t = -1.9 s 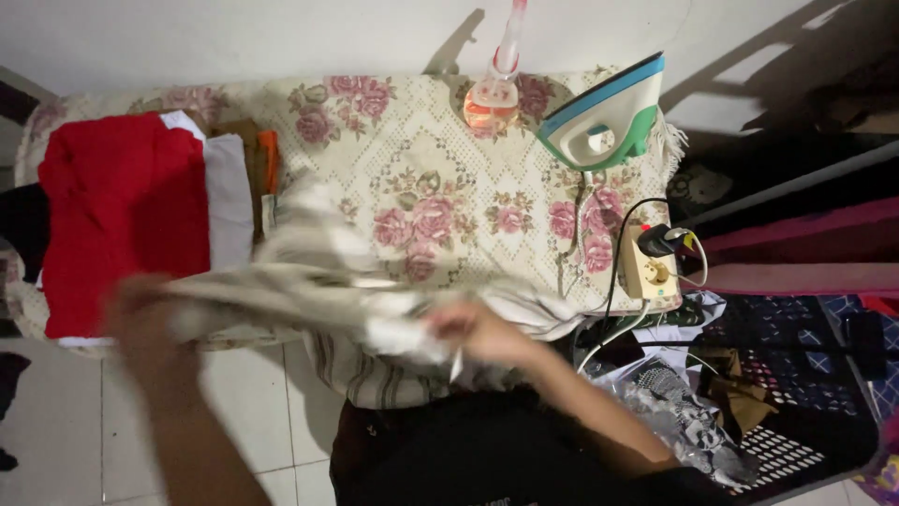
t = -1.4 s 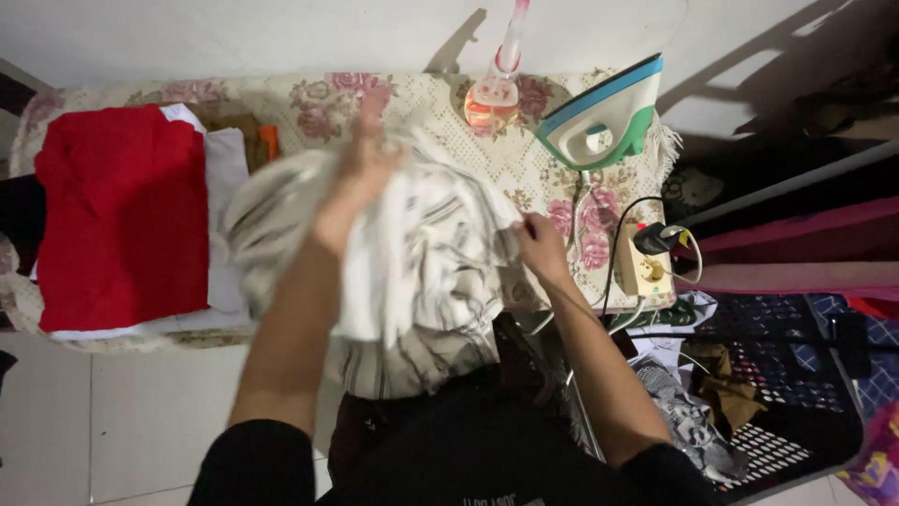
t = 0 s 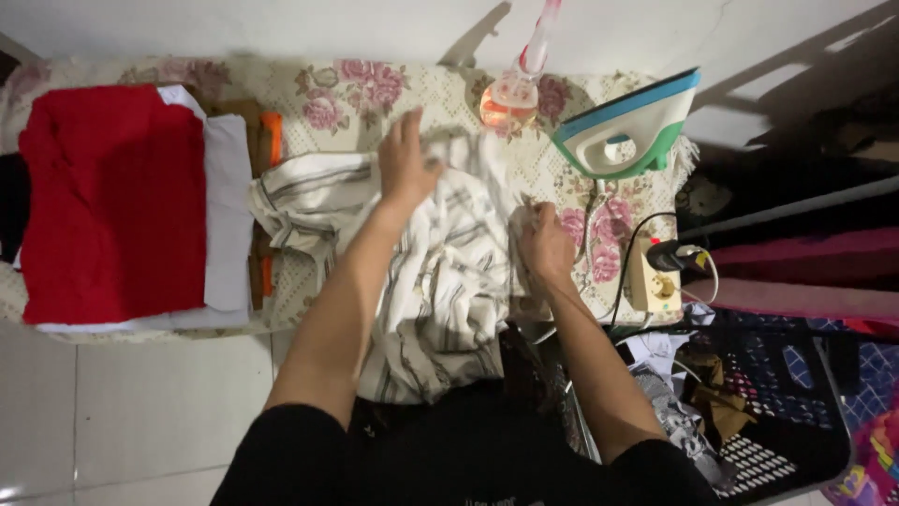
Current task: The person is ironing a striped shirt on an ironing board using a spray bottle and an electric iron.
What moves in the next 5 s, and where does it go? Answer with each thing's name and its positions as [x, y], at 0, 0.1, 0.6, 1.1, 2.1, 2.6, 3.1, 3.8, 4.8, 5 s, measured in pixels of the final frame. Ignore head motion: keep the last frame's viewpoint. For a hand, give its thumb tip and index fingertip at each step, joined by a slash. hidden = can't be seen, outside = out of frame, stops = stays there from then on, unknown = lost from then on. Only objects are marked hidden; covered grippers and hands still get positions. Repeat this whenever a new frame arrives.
clear spray bottle with pink nozzle: [515, 89] [515, 89] [515, 89] [512, 86] [560, 306] [559, 306] [574, 346] [582, 376] [557, 304] [548, 203]
left hand: [437, 158]/[422, 109] [448, 170]/[441, 134] [479, 229]/[471, 195] [492, 226]/[499, 192] [504, 314]/[513, 276] [515, 313]/[522, 292] [469, 285]/[475, 251] [492, 302]/[491, 298] [477, 265]/[483, 246] [444, 241]/[443, 211]
right hand: [525, 223]/[536, 214] [525, 228]/[537, 212] [508, 241]/[507, 217] [503, 73]/[570, 32] [544, 233]/[568, 214] [531, 246]/[551, 229] [544, 282]/[562, 260] [536, 317]/[549, 302] [519, 250]/[546, 227] [536, 167]/[574, 132]

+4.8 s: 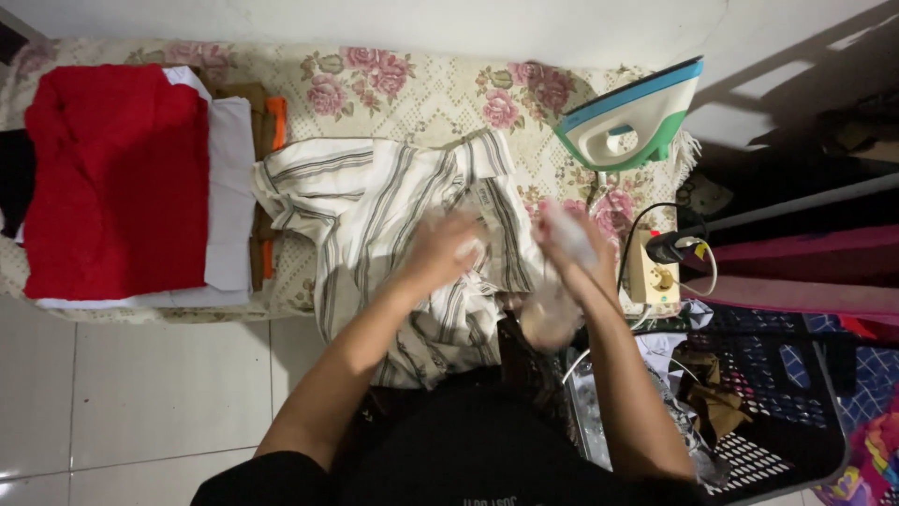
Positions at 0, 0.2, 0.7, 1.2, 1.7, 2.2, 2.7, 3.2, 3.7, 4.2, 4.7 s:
clear spray bottle with pink nozzle: [556, 292] [550, 189] [509, 39] [492, 71] [493, 85] stops
green and white electric iron: [629, 122] [629, 122] [629, 122] [629, 122] [629, 122] [608, 141] [550, 286] [551, 293] [558, 295] [552, 306] [546, 290]
left hand: [478, 253]/[484, 235] [446, 230]/[445, 200] [450, 226]/[445, 195] [448, 227]/[444, 194] [483, 258]/[478, 217] [515, 291]/[510, 284] [482, 257]/[491, 247] [447, 239]/[456, 225] [463, 241]/[468, 237] [474, 223]/[491, 204] [449, 169]/[461, 129]
right hand: [520, 238]/[547, 217] [538, 152]/[578, 120] outside [486, 58]/[541, 17] [622, 161]/[695, 148] [618, 148]/[638, 151] [544, 267]/[551, 233] [540, 275]/[550, 244] [546, 282]/[558, 253] [543, 296]/[551, 259] [532, 280]/[541, 247]

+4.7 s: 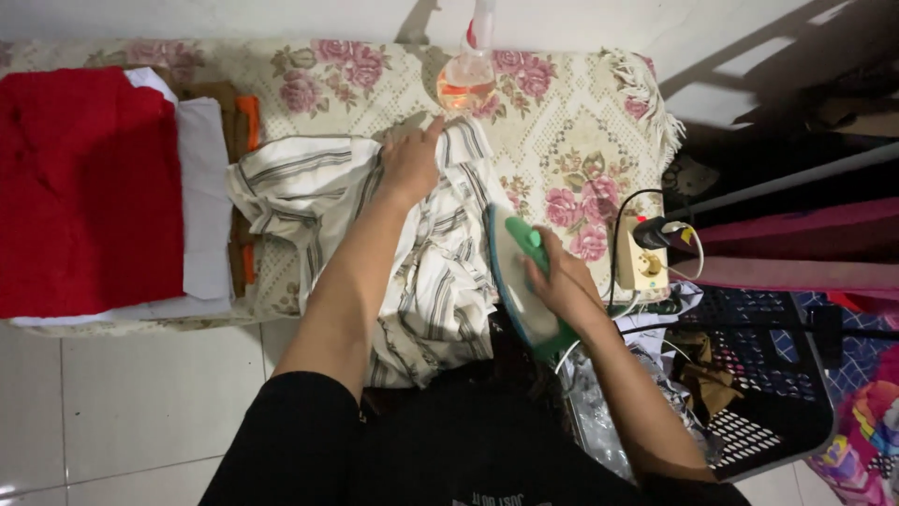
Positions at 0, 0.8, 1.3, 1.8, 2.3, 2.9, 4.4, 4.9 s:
green and white electric iron: [530, 278] [497, 213] [515, 263] [512, 270] [527, 284] [524, 274] [501, 228] [501, 239]
left hand: [427, 158]/[438, 117] [466, 198]/[466, 178] [473, 290]/[473, 283] [473, 293]/[473, 290] [472, 296]/[472, 291] [471, 296]/[473, 290] [415, 236]/[396, 203] [415, 237]/[397, 204]
right hand: [515, 269]/[523, 234] [486, 182]/[497, 157] [498, 247]/[511, 217] [498, 254]/[507, 221] [515, 269]/[524, 239] [511, 265]/[519, 229] [482, 204]/[495, 180] [482, 216]/[494, 191]

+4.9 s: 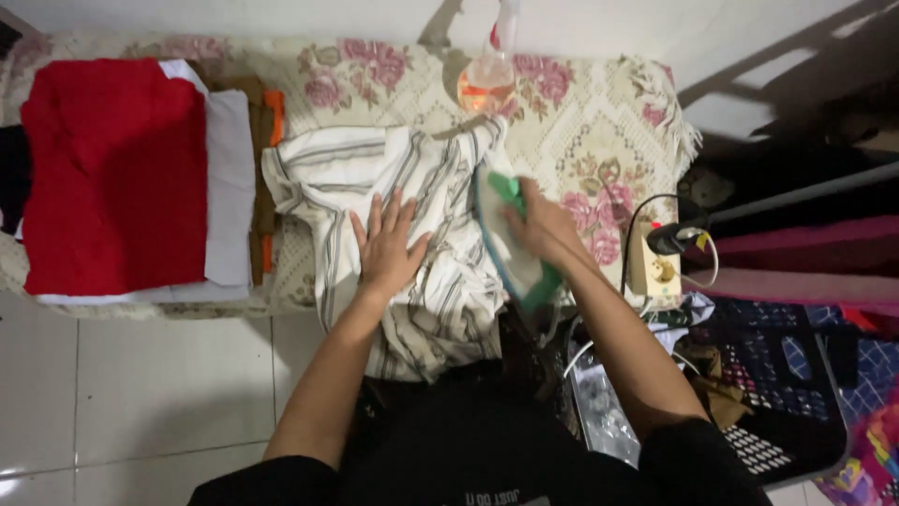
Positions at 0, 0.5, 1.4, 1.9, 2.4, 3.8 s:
green and white electric iron: [517, 236] [512, 221] [527, 238] [519, 237] [513, 223] [546, 298]
right hand: [499, 212]/[511, 188] [494, 196]/[509, 177] [515, 217]/[529, 190] [505, 216]/[517, 189] [501, 200]/[513, 175] [531, 289]/[537, 251]

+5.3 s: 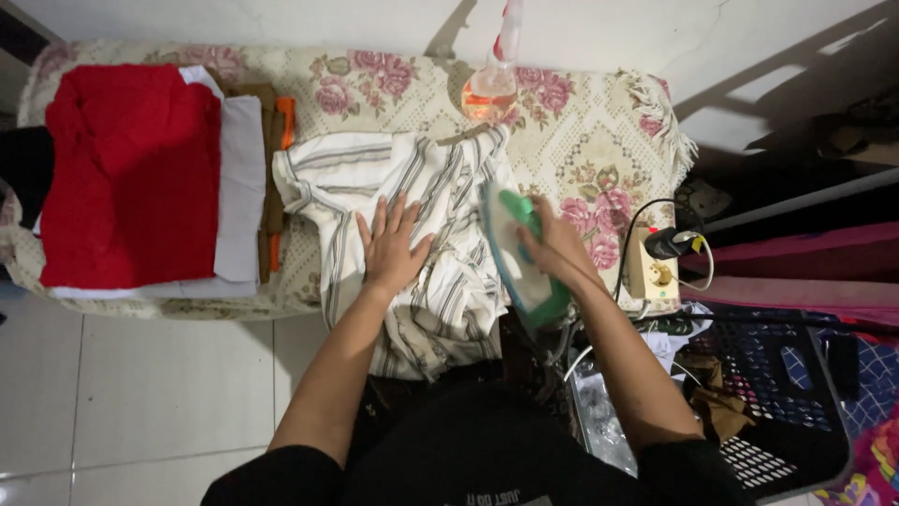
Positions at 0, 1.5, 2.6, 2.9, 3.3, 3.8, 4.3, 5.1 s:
green and white electric iron: [524, 253] [509, 222] [546, 281] [542, 284] [538, 273] [533, 290] [516, 244] [521, 271]
right hand: [511, 232]/[523, 204] [491, 200]/[505, 168] [534, 267]/[542, 227] [531, 272]/[541, 232] [527, 266]/[537, 231] [518, 279]/[527, 242] [502, 226]/[515, 192] [504, 256]/[517, 219]

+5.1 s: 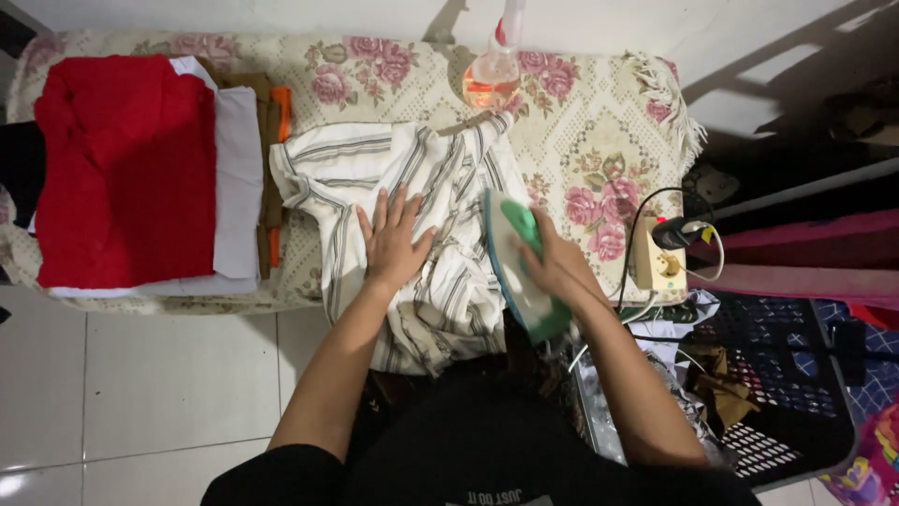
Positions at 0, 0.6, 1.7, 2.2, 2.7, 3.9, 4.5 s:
green and white electric iron: [525, 264] [526, 240] [547, 220] [551, 269] [542, 279] [519, 235] [516, 230]
left hand: [435, 228]/[419, 196] [435, 227]/[420, 196] [493, 291]/[489, 262] [492, 292]/[490, 265] [493, 291]/[490, 265] [489, 293]/[478, 277] [488, 293]/[479, 277]
right hand: [508, 249]/[520, 211] [505, 225]/[521, 188] [536, 200]/[557, 173] [539, 256]/[558, 219] [530, 269]/[540, 232] [502, 219]/[513, 180] [495, 206]/[508, 171]

